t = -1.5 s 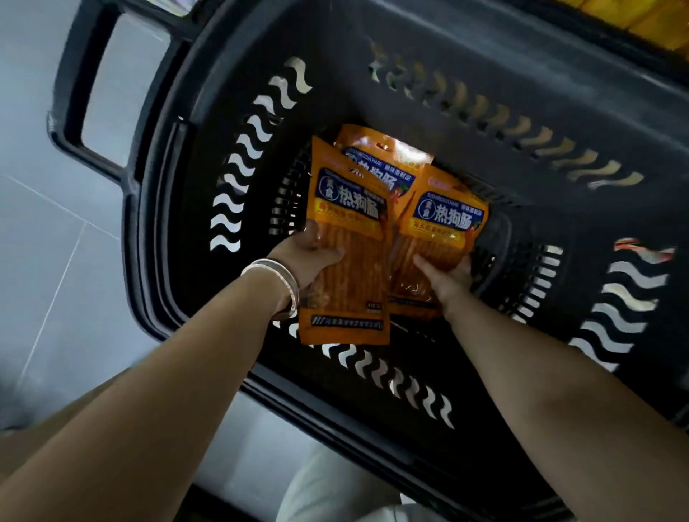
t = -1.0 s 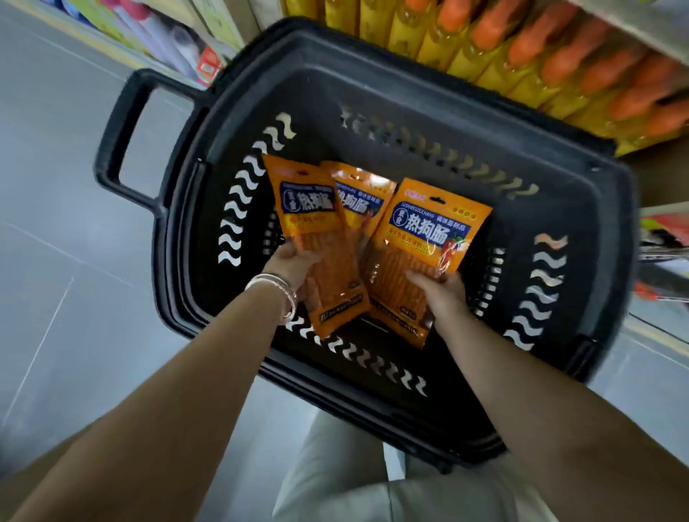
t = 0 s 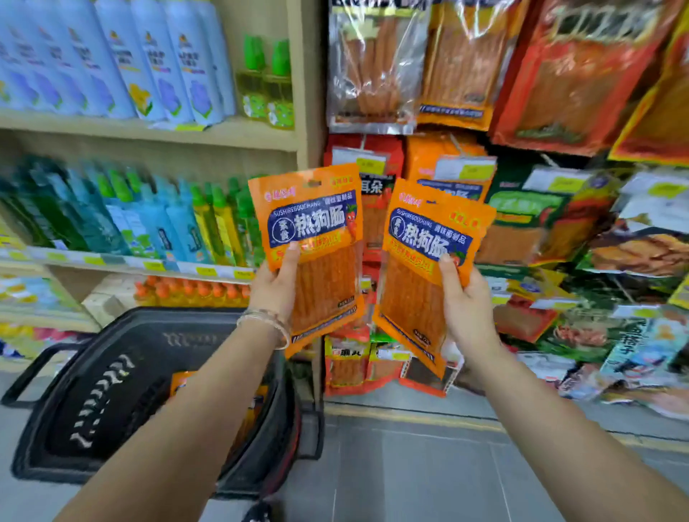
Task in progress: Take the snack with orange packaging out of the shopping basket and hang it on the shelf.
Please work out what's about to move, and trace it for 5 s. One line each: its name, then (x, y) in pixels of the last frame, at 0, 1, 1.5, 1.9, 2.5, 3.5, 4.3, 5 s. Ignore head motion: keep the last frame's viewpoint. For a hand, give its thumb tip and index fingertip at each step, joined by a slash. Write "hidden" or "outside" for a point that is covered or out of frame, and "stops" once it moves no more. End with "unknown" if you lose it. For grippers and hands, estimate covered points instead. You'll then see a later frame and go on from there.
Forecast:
orange snack packet: (427, 269) (501, 48) (511, 26) outside hidden hidden hidden hidden
orange snack packet: (314, 256) (400, 53) (426, 62) (472, 57) (505, 34) (478, 27) (475, 32) hidden
left hand: (294, 240)/(296, 265) (370, 11)/(374, 58) (395, 20)/(402, 63) (446, 20)/(453, 56) outside (449, 110)/(448, 54) (400, 203)/(409, 191) outside
right hand: (441, 256)/(429, 261) outside (532, 5)/(534, 15) outside/(525, 3) outside (470, 102)/(487, 50) (467, 195)/(464, 183) outside

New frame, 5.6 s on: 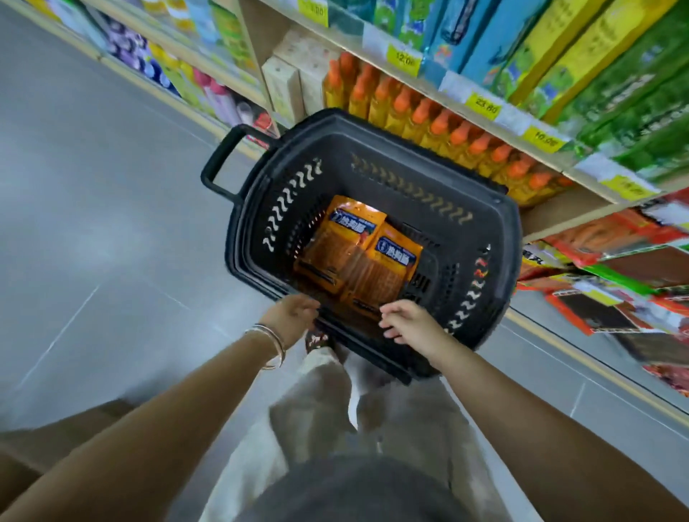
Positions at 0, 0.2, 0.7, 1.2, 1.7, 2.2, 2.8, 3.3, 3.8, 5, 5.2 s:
orange snack packet: (382, 271) (382, 271) (382, 271) (381, 267) (383, 263) (373, 252) (362, 240) (429, 261) outside hidden hidden
orange snack packet: (339, 243) (339, 243) (339, 243) (342, 240) (343, 240) (355, 251) (320, 243) (346, 221) (639, 288) hidden hidden
left hand: (307, 311)/(318, 308) (317, 260)/(329, 257) (336, 252)/(339, 252) (335, 255)/(334, 254) (335, 257)/(334, 258) (342, 238)/(336, 249) (315, 241)/(317, 245) (346, 212)/(343, 233) outside unknown
right hand: (385, 313)/(379, 311) (377, 285)/(375, 285) (376, 278)/(399, 293) (371, 278)/(391, 294) (372, 281)/(382, 280) (355, 252)/(358, 250) (361, 253)/(362, 257) (442, 266)/(434, 267) outside unknown

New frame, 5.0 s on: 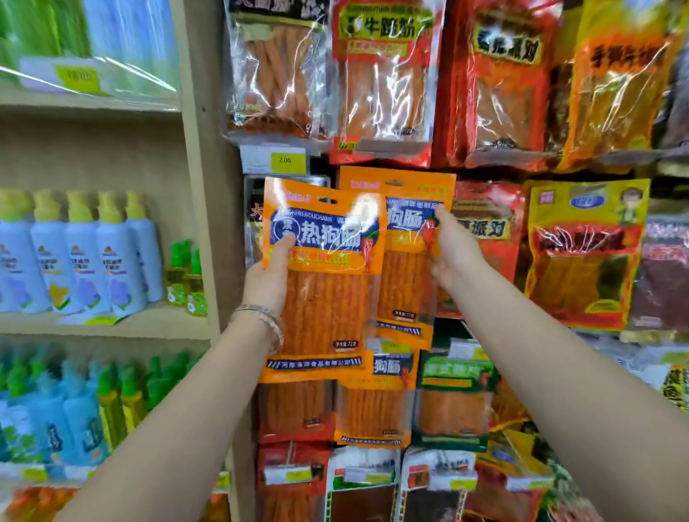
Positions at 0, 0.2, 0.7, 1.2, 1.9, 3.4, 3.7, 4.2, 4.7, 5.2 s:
orange snack packet: (409, 253) (401, 239) (391, 237) (407, 251) (394, 244) hidden hidden hidden hidden hidden
orange snack packet: (320, 280) (323, 274) (323, 272) (322, 276) (328, 268) (382, 229) (372, 227) (376, 234) hidden hidden
left hand: (292, 232)/(297, 266) (294, 231)/(295, 262) (287, 234)/(300, 255) (287, 237)/(300, 257) (295, 229)/(301, 248) (369, 297)/(359, 250) (366, 291)/(351, 246) (360, 311)/(357, 286) outside outside
right hand: (434, 206)/(419, 216) (424, 200)/(415, 208) (414, 198)/(406, 203) (433, 203)/(434, 218) (416, 198)/(418, 206) (397, 271)/(405, 233) (390, 273)/(392, 234) (387, 302)/(386, 282) outside outside

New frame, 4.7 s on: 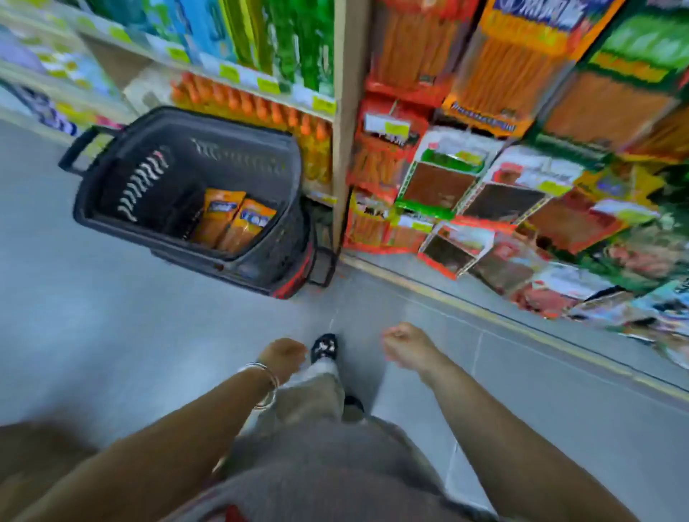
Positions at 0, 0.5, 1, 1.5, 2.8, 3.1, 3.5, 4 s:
orange snack packet: (245, 228) (245, 228) (245, 228) (245, 228) (254, 237) (243, 226) (241, 177) (378, 85)
orange snack packet: (215, 217) (215, 217) (215, 217) (215, 217) (193, 232) (188, 216) (175, 172) (280, 49)
left hand: (299, 357)/(307, 357) (196, 353)/(204, 353) (130, 207)/(137, 204) (177, 211)/(182, 213) (183, 215)/(183, 218) (181, 211)/(181, 212) (144, 144)/(156, 162) (226, 24)/(238, 37)
right hand: (387, 341)/(383, 341) (294, 325)/(291, 329) (198, 209)/(196, 210) (211, 227)/(222, 233) (237, 236)/(275, 238) (238, 221)/(246, 221) (239, 168)/(245, 176) (392, 72)/(369, 103)

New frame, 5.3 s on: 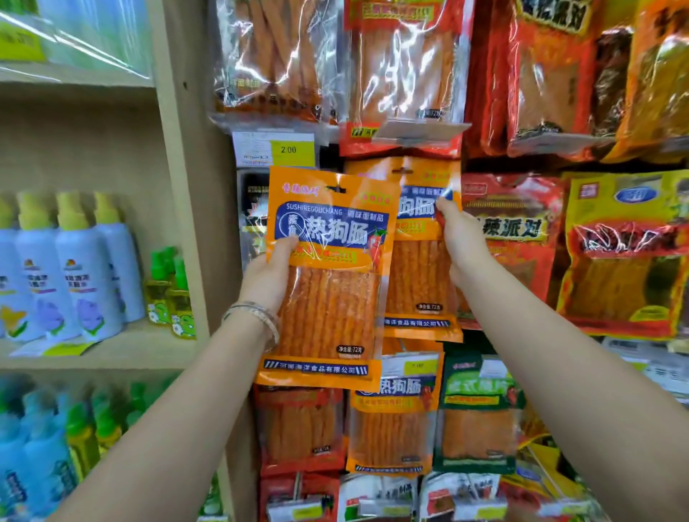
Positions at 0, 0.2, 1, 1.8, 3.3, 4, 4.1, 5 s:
orange snack packet: (328, 278) (336, 276) (413, 255) (397, 240) hidden hidden hidden hidden
left hand: (293, 233)/(303, 260) (304, 231)/(313, 258) (391, 196)/(369, 133) (378, 303)/(362, 250) unknown
right hand: (434, 198)/(423, 211) (432, 208)/(431, 218) (446, 174)/(442, 184) (401, 288)/(410, 249) outside outside outside outside

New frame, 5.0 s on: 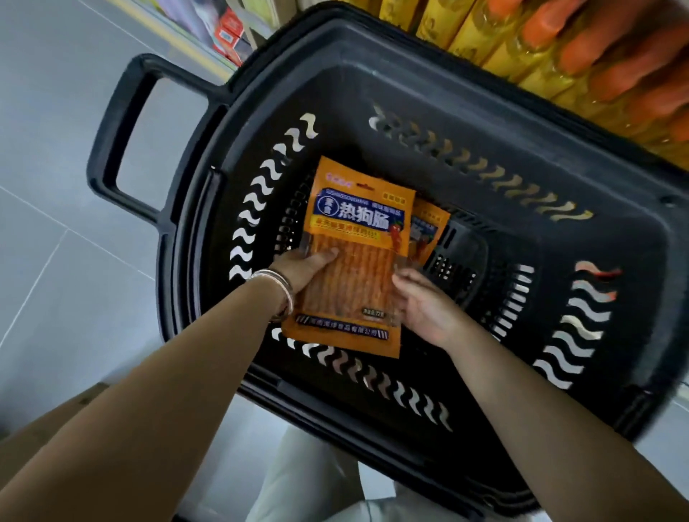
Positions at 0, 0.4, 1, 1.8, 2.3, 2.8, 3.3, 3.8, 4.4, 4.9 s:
orange snack packet: (425, 231) (396, 247) (493, 311) hidden hidden hidden hidden hidden hidden hidden
orange snack packet: (352, 258) (324, 255) (352, 243) hidden hidden hidden hidden hidden hidden hidden
left hand: (340, 249)/(327, 255) (318, 250)/(315, 248) (357, 261)/(343, 255) unknown
right hand: (388, 276)/(390, 277) (392, 261)/(400, 267) (479, 316)/(484, 297) unknown

